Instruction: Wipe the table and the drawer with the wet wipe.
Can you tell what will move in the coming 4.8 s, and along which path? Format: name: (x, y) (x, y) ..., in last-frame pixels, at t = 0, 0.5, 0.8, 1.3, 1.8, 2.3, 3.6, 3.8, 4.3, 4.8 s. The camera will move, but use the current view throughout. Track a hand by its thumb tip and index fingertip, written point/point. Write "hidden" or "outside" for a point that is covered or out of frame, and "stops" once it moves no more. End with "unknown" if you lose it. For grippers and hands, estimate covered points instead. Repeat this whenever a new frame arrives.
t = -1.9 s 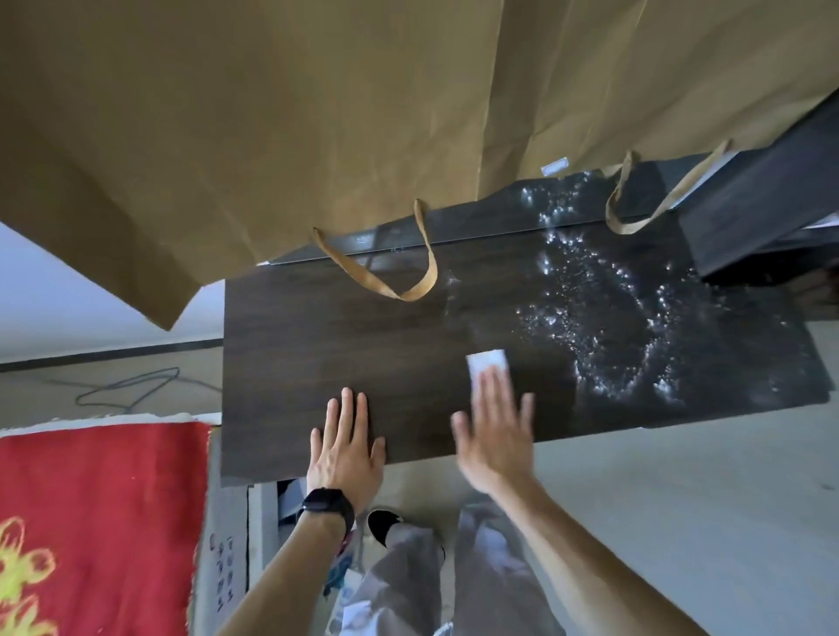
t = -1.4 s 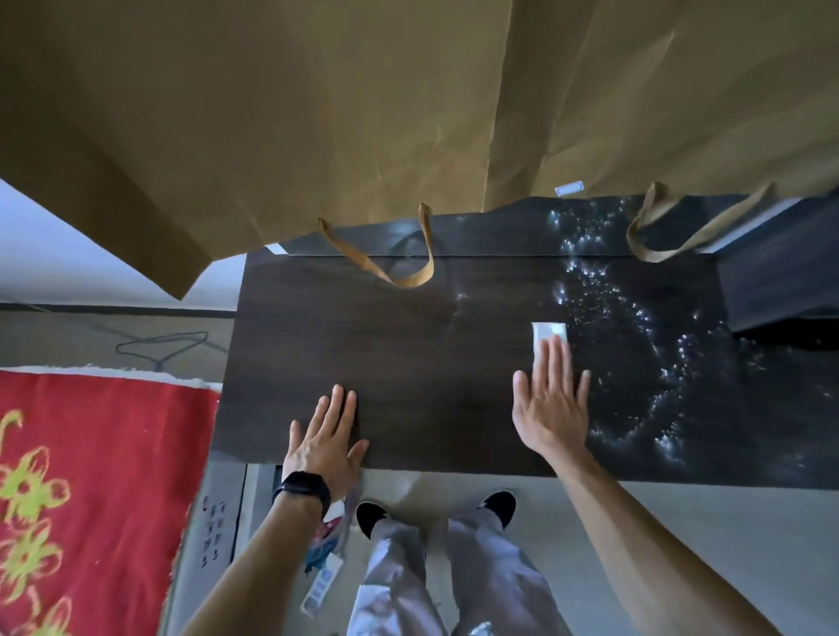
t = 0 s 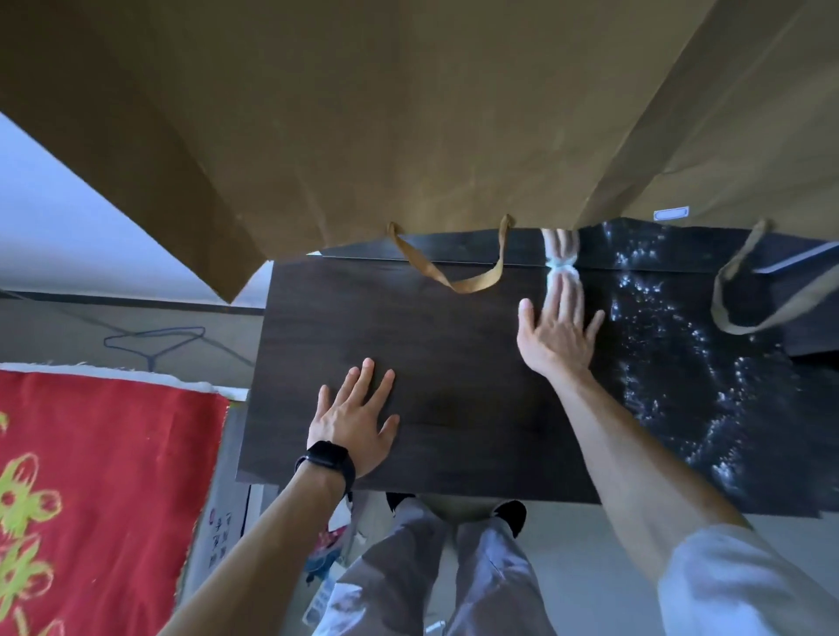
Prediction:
white wet wipe: (562, 275) (357, 403) (520, 355) (318, 448) (568, 419) (669, 417) (597, 318) (629, 279) (610, 299) (669, 333)
left hand: (394, 411)/(388, 365) (319, 477)/(314, 430) (286, 492)/(271, 449) (277, 510)/(280, 452) (492, 479)/(488, 429) (514, 467)/(492, 423) (521, 404)/(498, 363) (517, 406)/(498, 364) (524, 402)/(498, 362) (589, 395)/(575, 353)
right hand: (532, 303)/(562, 278) (352, 457)/(358, 408) (491, 391)/(523, 360) (338, 495)/(325, 449) (542, 457)/(571, 421) (643, 460)/(670, 422) (580, 359)/(598, 320) (612, 311)/(627, 276) (590, 339)/(612, 301) (636, 367)/(663, 336)

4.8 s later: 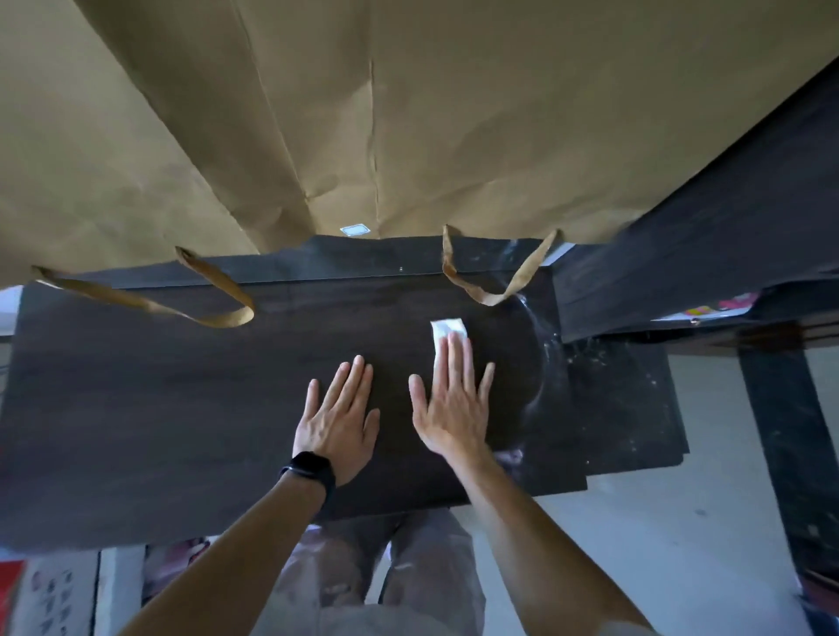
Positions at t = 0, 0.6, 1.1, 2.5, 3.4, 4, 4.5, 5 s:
white wet wipe: (450, 336) (551, 336) (396, 372) (508, 415) (544, 325) (547, 325) (556, 350) (566, 362)
right hand: (418, 374)/(448, 338) (507, 344)/(550, 339) (383, 428)/(396, 380) (466, 451)/(508, 421) (504, 343)/(545, 331) (503, 333)/(547, 325) (512, 338)/(559, 340) (534, 359)/(566, 356)

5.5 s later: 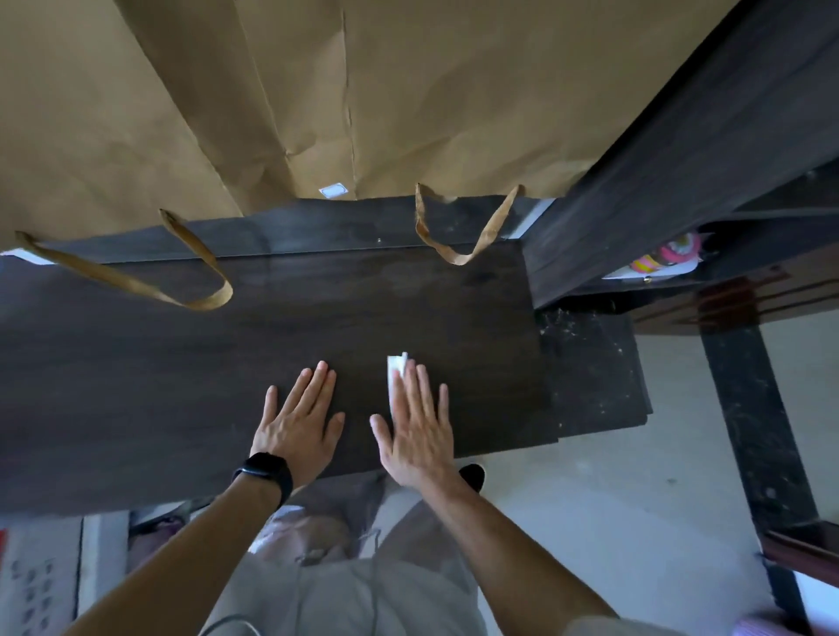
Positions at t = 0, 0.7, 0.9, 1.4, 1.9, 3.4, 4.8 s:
white wet wipe: (399, 376) (357, 420) (400, 409) (509, 387) (294, 320) (550, 396) (511, 380)
left hand: (341, 408)/(327, 367) (318, 500)/(293, 459) (336, 510)/(308, 470) (362, 507)/(336, 465) (219, 526)/(176, 496) (531, 449)/(520, 410) (545, 406)/(536, 359)
right hand: (377, 412)/(403, 369) (358, 460)/(359, 410) (402, 445)/(403, 399) (488, 419)/(518, 385) (290, 359)/(301, 312) (550, 418)/(551, 389) (526, 431)/(519, 392)

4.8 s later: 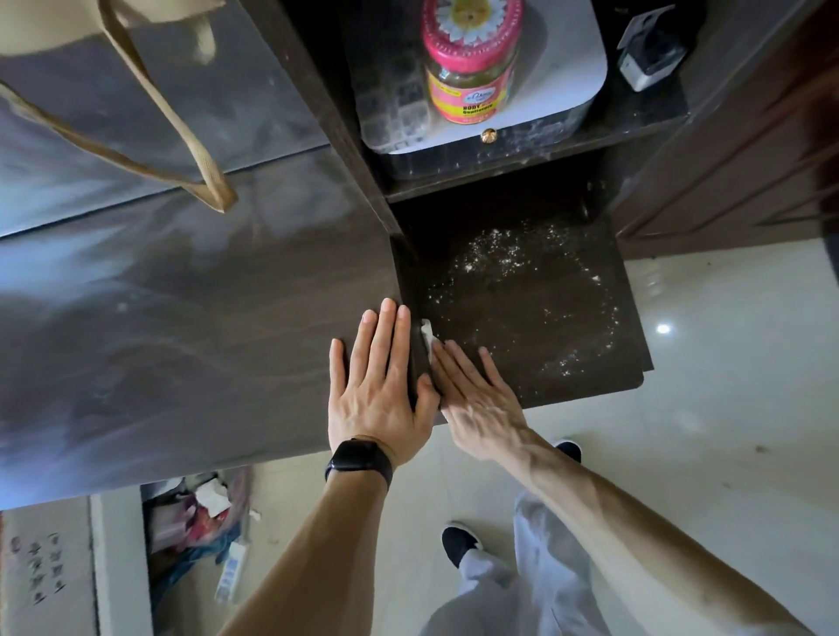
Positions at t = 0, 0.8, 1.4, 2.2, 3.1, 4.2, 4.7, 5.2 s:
white wet wipe: (429, 340) (523, 273) (487, 326) (464, 352) (590, 324) (544, 334) (437, 252) (441, 238)
right hand: (452, 407)/(439, 355) (503, 322)/(532, 286) (488, 388)/(502, 338) (460, 409)/(473, 361) (565, 371)/(598, 333) (535, 391)/(555, 339) (435, 297)/(443, 253) (470, 265)/(457, 212)

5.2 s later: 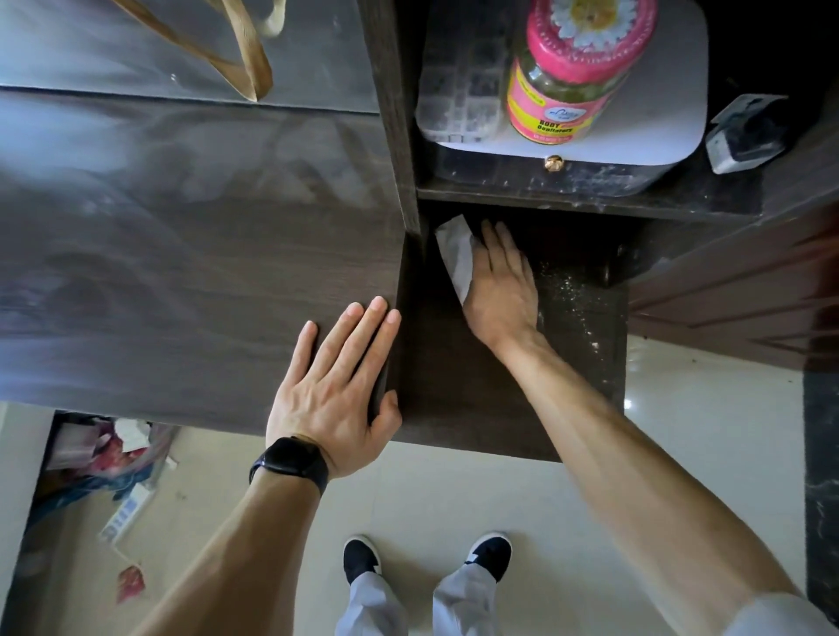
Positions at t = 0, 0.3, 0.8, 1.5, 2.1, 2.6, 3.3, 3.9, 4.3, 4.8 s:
white wet wipe: (456, 252) (451, 227) (552, 243) (573, 383) (510, 251) (614, 333) (624, 361) (516, 308) (516, 363) (559, 375)
right hand: (476, 289)/(481, 231) (436, 267)/(438, 225) (515, 253)/(559, 233) (527, 389)/(579, 375) (476, 278)/(508, 244) (562, 339)/(615, 325) (567, 361)/(631, 357) (491, 341)/(512, 302) (482, 399)/(511, 362) (515, 406)/(555, 372)

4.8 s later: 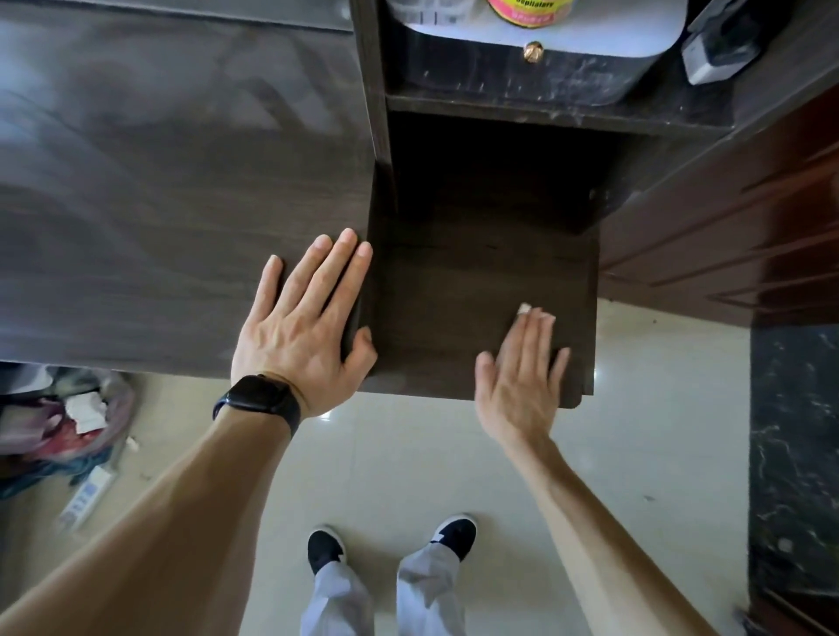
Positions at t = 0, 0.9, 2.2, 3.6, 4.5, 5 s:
white wet wipe: (534, 320) (585, 276) (362, 391) (363, 439) outside outside
left hand: (360, 329)/(358, 245) (363, 330)/(361, 245) (327, 309)/(360, 257) (324, 315)/(359, 259) (473, 506)/(488, 441) outside
right hand: (490, 352)/(529, 318) (548, 302)/(581, 270) (365, 399)/(377, 380) (383, 427)/(382, 421) outside outside

